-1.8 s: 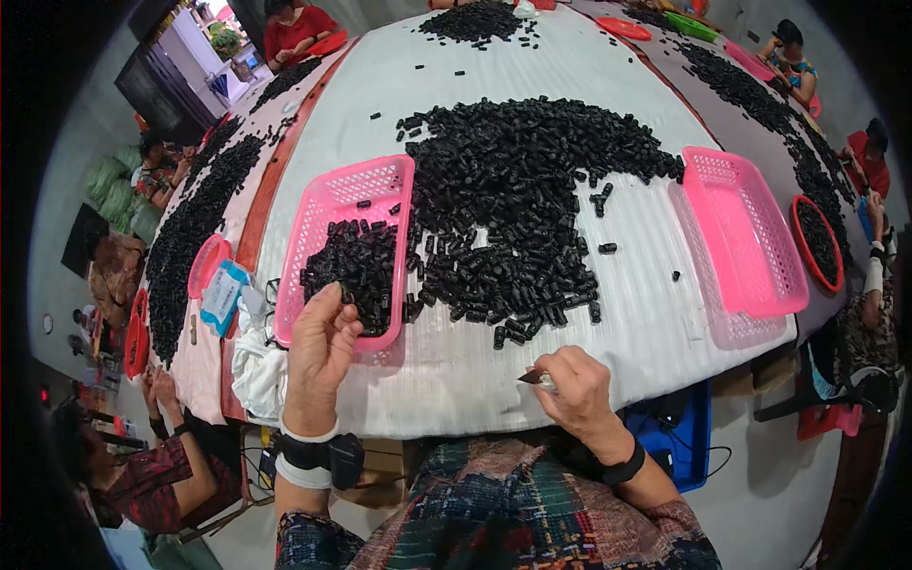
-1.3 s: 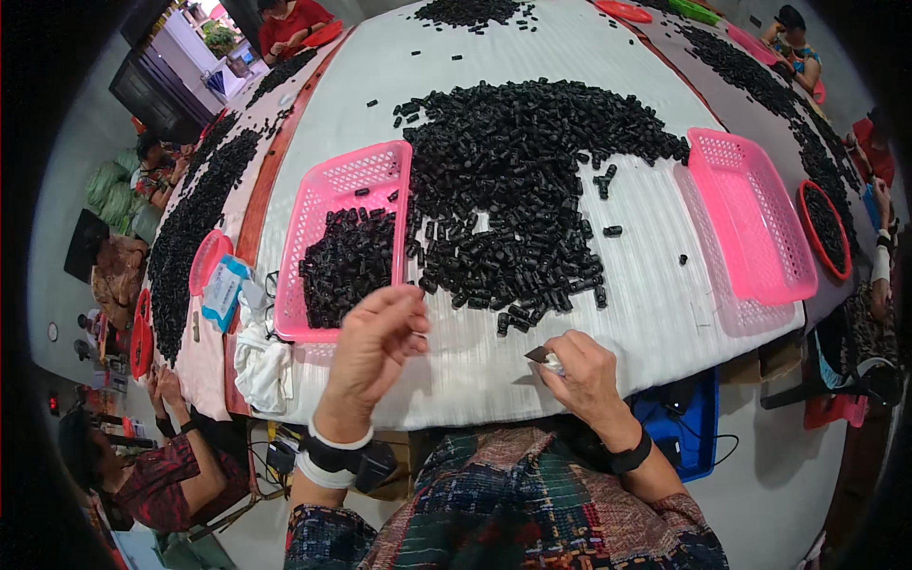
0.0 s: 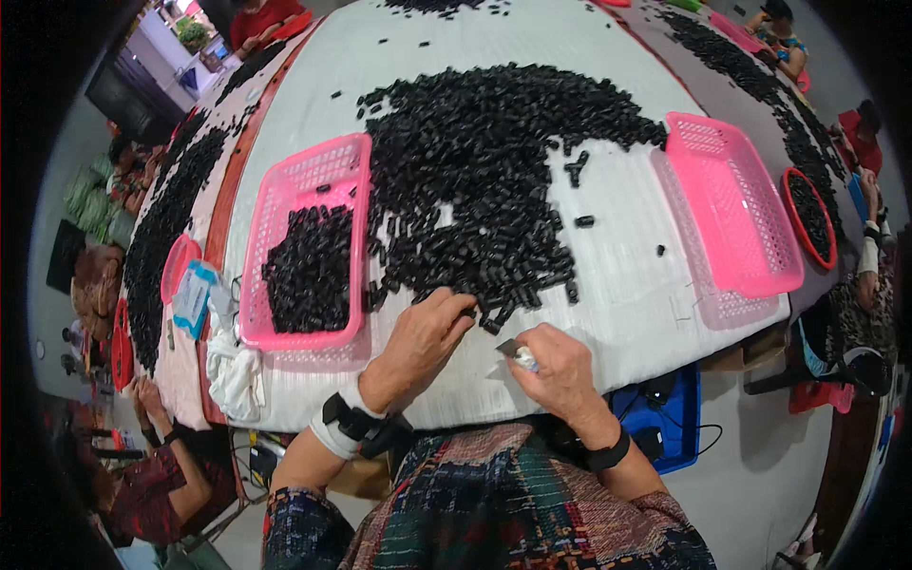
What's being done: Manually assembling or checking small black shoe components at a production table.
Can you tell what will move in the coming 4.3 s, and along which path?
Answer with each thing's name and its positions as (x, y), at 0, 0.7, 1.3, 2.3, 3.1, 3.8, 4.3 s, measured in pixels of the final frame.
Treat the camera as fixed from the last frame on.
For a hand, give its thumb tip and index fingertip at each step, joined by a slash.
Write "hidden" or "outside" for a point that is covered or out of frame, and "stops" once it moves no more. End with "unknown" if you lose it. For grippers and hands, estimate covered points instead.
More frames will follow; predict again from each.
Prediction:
small blade with white-wrapped handle: (517, 352) (515, 359) (516, 375) (494, 394) (497, 394) (496, 404) (503, 374)
small black cylindrical component: (469, 309) (495, 334) (495, 336) (480, 339) stops
left hand: (470, 323)/(470, 305) (482, 321)/(497, 332) (482, 329)/(501, 335) (466, 340)/(486, 333) (470, 341)/(488, 337) (469, 343)/(487, 342) (465, 341)/(477, 337)
right hand: (512, 362)/(525, 349) (496, 360)/(507, 316) (496, 352)/(504, 323) (483, 359)/(482, 341) (488, 361)/(488, 337) (488, 369)/(488, 347) (479, 376)/(488, 320)

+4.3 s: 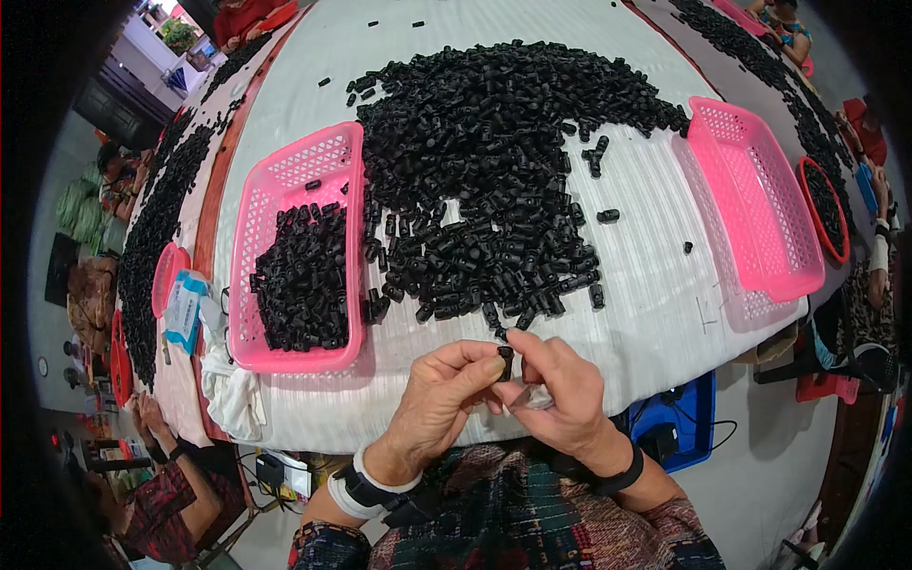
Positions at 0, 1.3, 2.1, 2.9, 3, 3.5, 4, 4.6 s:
small blade with white-wrapped handle: (530, 396) (573, 390) (566, 405) (536, 411) (543, 407) (579, 389) (564, 399) (553, 407)
small black cylindrical component: (506, 362) (527, 379) (528, 376) (524, 381) (526, 383) (537, 370) (530, 361) (523, 358)
left hand: (486, 359)/(499, 352) (505, 359)/(539, 373) (512, 369)/(538, 378) (511, 363)/(519, 366) (509, 367)/(518, 369) (521, 367)/(547, 365) (518, 351)/(542, 360) (512, 350)/(524, 358)
right hand: (502, 395)/(514, 338) (524, 402)/(526, 353) (519, 398)/(534, 350) (526, 395)/(528, 358) (522, 398)/(526, 355) (530, 393)/(540, 348) (525, 383)/(543, 351) (525, 382)/(535, 361)

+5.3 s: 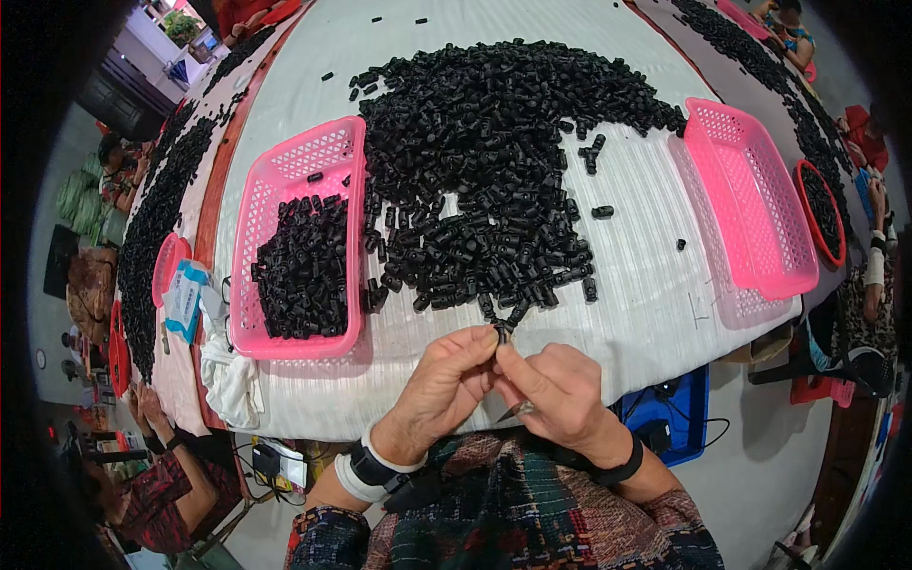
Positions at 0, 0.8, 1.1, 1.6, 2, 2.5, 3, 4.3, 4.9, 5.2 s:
small blade with white-wrapped handle: (520, 409) (512, 354) (508, 352) (514, 346) (511, 349) (540, 342) (515, 395) (504, 341) (535, 343) (537, 352)
small black cylindrical component: (502, 335) (507, 369) (503, 366) (505, 358) (504, 362) (496, 341) (500, 357) hidden hidden hidden
left hand: (488, 338)/(504, 340) (492, 358)/(510, 360) (493, 354)/(508, 356) (497, 345)/(510, 358) (495, 349)/(510, 358) (491, 337)/(503, 348) (486, 341)/(506, 353) (296, 248)/(301, 248) (446, 334)/(456, 325) (482, 346)/(497, 332)
right hand: (507, 384)/(508, 353) (516, 354)/(524, 364) (512, 352)/(525, 362) (524, 346)/(516, 359) (518, 348)/(514, 362) (529, 346)/(532, 348) (497, 367)/(502, 344) (510, 354)/(514, 331) (511, 350)/(515, 332) (502, 356)/(507, 339)

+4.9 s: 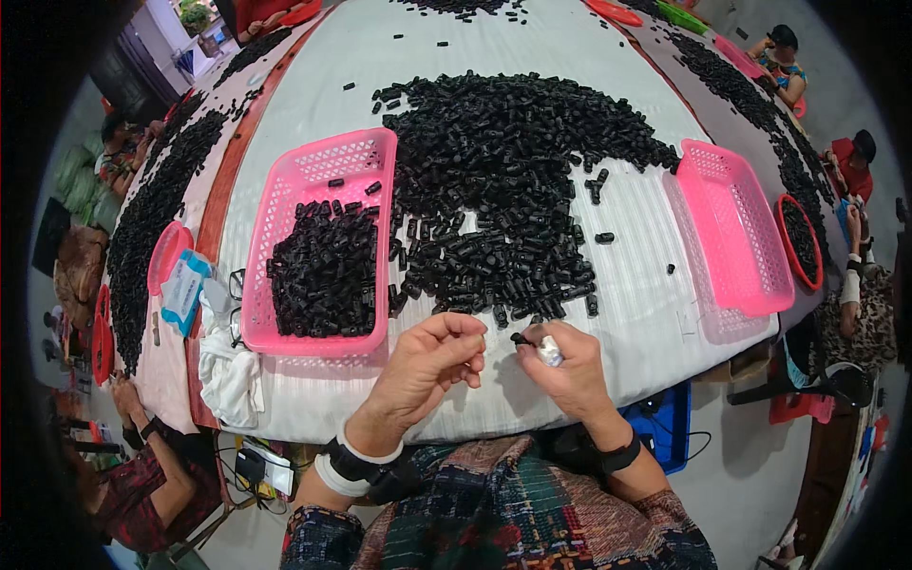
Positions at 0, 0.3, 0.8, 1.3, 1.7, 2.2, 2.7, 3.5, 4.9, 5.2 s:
small blade with white-wrapped handle: (546, 349) (550, 355) (544, 366) (542, 369) (562, 342) (570, 342) (561, 348) (550, 373) (537, 330) (536, 329)
small black cylindrical component: (520, 339) (512, 344) (513, 344) (524, 332) (544, 322) (544, 320) (536, 324) (531, 324) (528, 345) (527, 343)
left hand: (472, 336)/(479, 328) (503, 348)/(514, 337) (498, 337)/(514, 338) (514, 323)/(528, 336) (538, 310)/(546, 315) (536, 310)/(554, 320) (527, 313)/(545, 323) (519, 318)/(533, 320) (520, 328)/(534, 331) (519, 327)/(532, 330)
right hand: (523, 355)/(528, 338) (519, 358)/(523, 343) (516, 362)/(523, 335) (528, 357)/(535, 331) (542, 345)/(556, 307) (545, 338)/(555, 306) (532, 350)/(546, 307) (531, 348)/(539, 316) (542, 327)/(546, 339) (541, 327)/(546, 337)

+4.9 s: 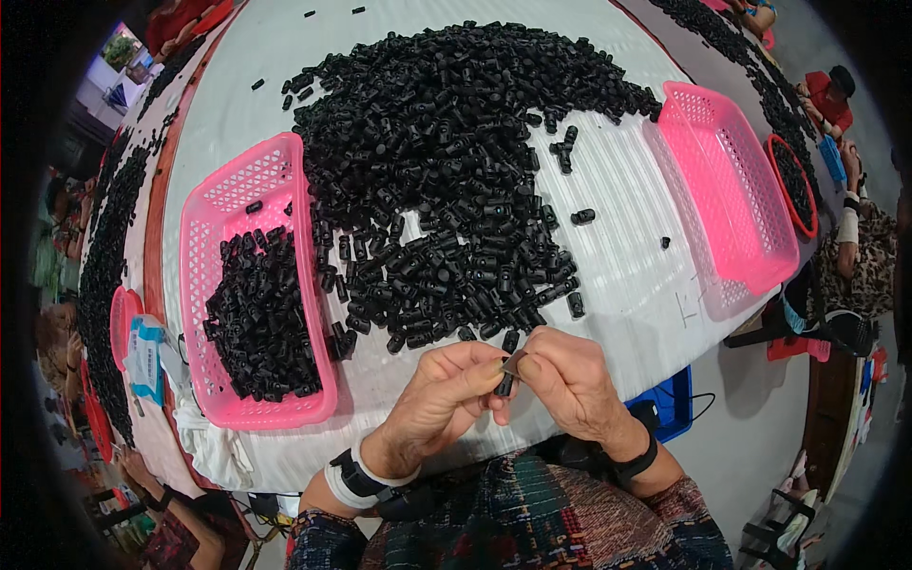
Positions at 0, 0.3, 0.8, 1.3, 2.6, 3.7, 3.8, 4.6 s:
small blade with white-wrapped handle: (513, 365) (511, 360) (502, 364) (509, 352) (525, 422) (523, 390) (521, 390) (540, 439)
small black cylindrical component: (504, 383) (503, 378) (507, 349) (502, 368) (504, 368) (517, 410) (516, 410) (515, 396)
left hand: (491, 366)/(509, 365) (490, 362)/(507, 362) (487, 349)/(500, 354) (488, 354)/(509, 354) (488, 355)/(502, 359) (504, 397)/(520, 395) (503, 395)/(519, 394) (498, 386)/(519, 397)
right hand: (518, 363)/(525, 371) (517, 360)/(525, 365) (510, 362)/(516, 366) (516, 350)/(517, 359) (514, 391)/(520, 367) (534, 396)/(540, 398) (533, 395)/(540, 397) (515, 419)/(524, 403)

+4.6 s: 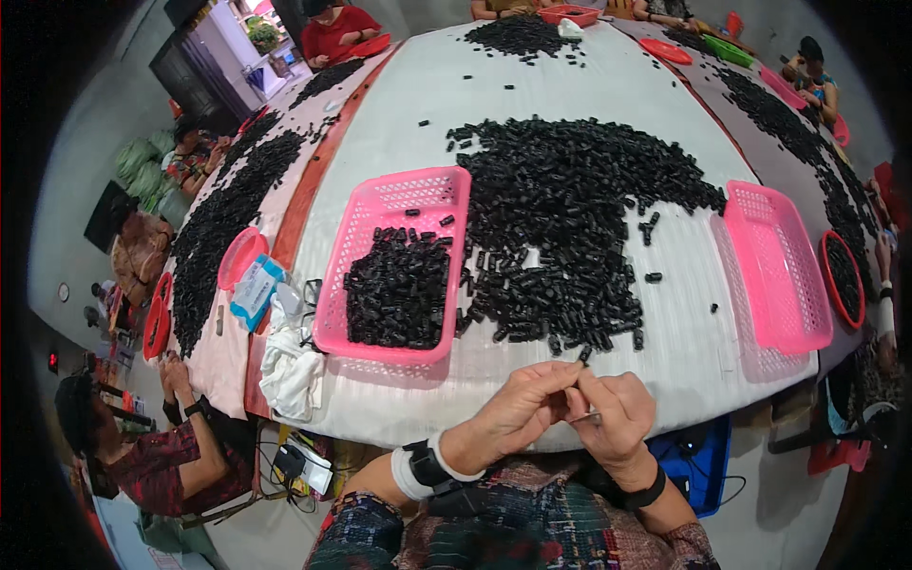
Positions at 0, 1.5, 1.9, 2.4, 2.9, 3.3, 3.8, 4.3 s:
small blade with white-wrapped handle: (589, 416) (597, 360) (595, 367) (588, 387) (604, 377) (609, 375) (591, 395) (586, 397)
left hand: (569, 365)/(581, 379) (569, 352)/(578, 355) (572, 334)/(585, 341) (571, 337)/(585, 346) (578, 352)/(593, 362) (574, 353)/(592, 360) (567, 354)/(582, 362) (564, 355)/(576, 360)
right hand: (573, 403)/(586, 373) (582, 362)/(592, 349) (574, 370)/(591, 333) (574, 379)/(585, 350) (578, 381)/(594, 344) (581, 375)/(591, 344) (572, 377)/(586, 352) (571, 378)/(582, 363)

